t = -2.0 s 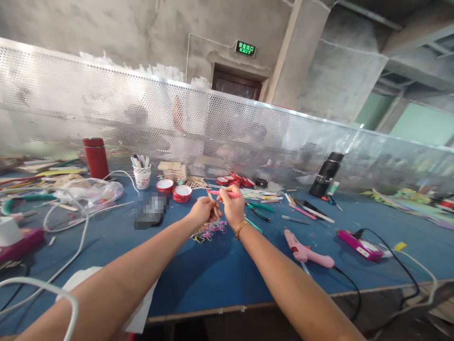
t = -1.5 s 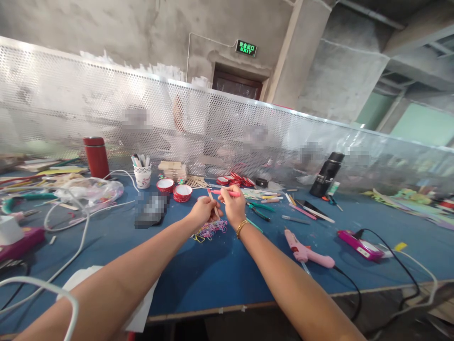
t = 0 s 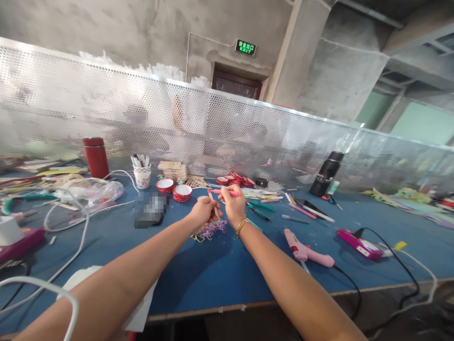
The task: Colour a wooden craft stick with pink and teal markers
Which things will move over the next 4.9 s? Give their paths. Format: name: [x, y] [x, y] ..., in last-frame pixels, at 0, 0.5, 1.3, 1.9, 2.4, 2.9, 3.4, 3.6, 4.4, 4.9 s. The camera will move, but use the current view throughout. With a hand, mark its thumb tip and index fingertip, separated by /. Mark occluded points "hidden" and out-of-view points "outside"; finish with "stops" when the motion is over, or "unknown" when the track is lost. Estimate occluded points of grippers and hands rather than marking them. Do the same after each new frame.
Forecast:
wooden craft stick: [214, 205] [214, 205] [213, 205] [213, 206] [214, 206] [215, 206] [214, 206] [214, 204] [212, 206] [200, 201]
left hand: [216, 202]/[220, 206] [216, 201]/[220, 205] [219, 201]/[220, 206] [217, 202]/[219, 207] [221, 202]/[220, 207] [221, 203]/[221, 208] [217, 205]/[220, 209] [217, 203]/[219, 207] [214, 205]/[219, 205] [208, 201]/[210, 201]

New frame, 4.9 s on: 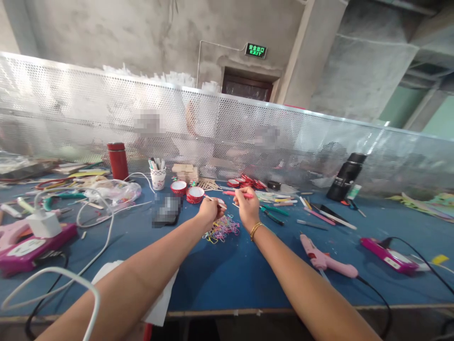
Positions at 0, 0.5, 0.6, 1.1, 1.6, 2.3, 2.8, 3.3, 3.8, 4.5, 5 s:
wooden craft stick: [214, 202] [227, 208] stops
left hand: [221, 202]/[224, 202] [232, 207]/[232, 207] stops

